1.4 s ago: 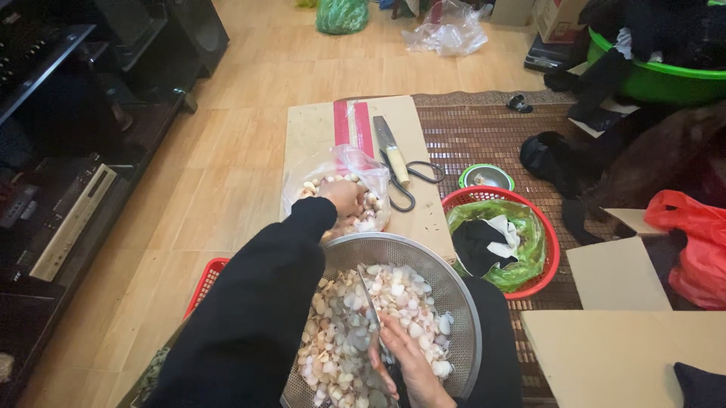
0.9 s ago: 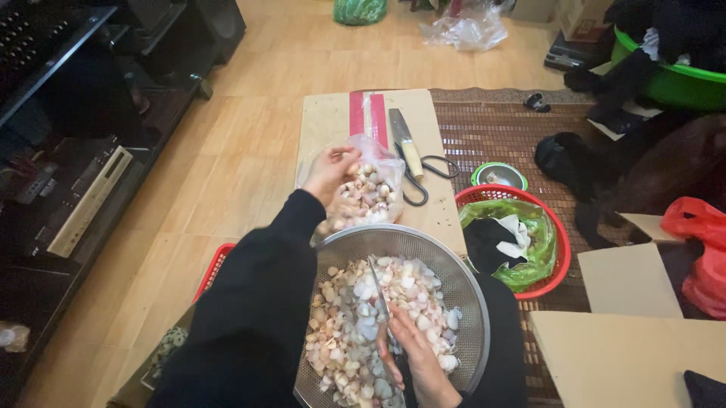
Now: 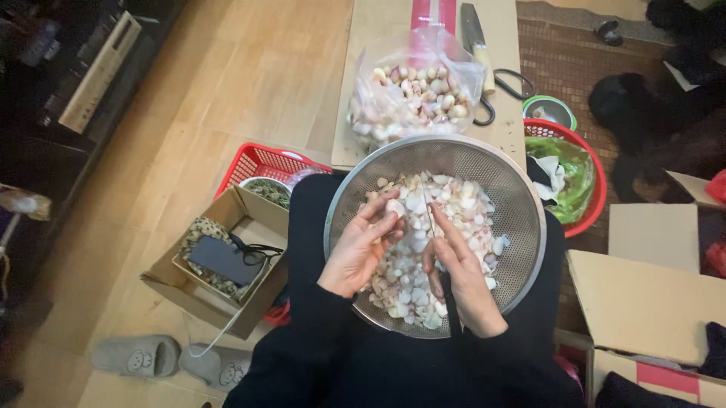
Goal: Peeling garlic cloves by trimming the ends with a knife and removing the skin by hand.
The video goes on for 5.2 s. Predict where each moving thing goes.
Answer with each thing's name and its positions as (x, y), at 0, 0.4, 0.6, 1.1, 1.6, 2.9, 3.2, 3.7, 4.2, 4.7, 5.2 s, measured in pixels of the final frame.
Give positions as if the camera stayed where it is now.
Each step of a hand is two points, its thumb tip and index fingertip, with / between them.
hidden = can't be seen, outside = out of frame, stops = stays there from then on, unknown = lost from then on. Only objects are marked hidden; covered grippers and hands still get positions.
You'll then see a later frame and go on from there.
small knife with dark handle: (437, 252) (408, 241) (408, 241) (412, 244) (410, 243) (428, 256) (417, 251) (436, 253) (414, 247) (424, 254) (416, 246)
pale garlic clove: (395, 209) (399, 228) (399, 231) (402, 227) (403, 226) (413, 229) (409, 226) (424, 234) (409, 228) stops
left hand: (393, 213)/(395, 193) (400, 223)/(401, 206) (398, 225)/(395, 209) (406, 225)/(400, 212) (406, 225)/(399, 213) (417, 234)/(409, 225) (409, 226)/(401, 215) (430, 242)/(420, 229) (409, 227)/(402, 220) stops
right hand: (438, 241)/(432, 207) (412, 250)/(415, 210) (412, 252)/(415, 216) (411, 247)/(416, 213) (411, 251)/(417, 216) (425, 239)/(418, 222) (417, 249)/(415, 215) (436, 234)/(427, 214) (418, 252)/(415, 215) (422, 241)/(417, 215) (420, 247)/(415, 219)

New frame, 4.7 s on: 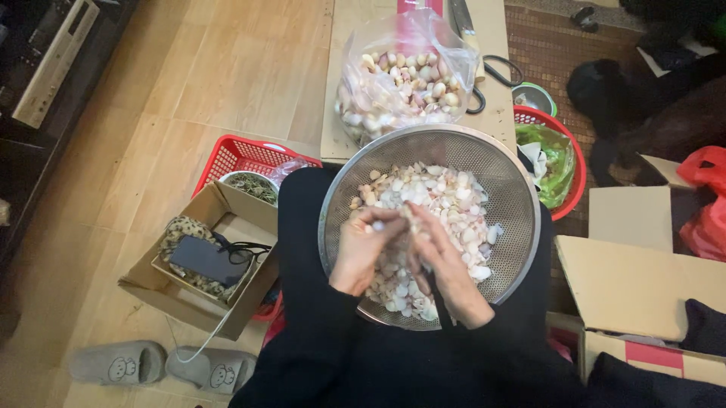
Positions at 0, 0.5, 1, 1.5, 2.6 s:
small knife with dark handle: (419, 247) (410, 239) stops

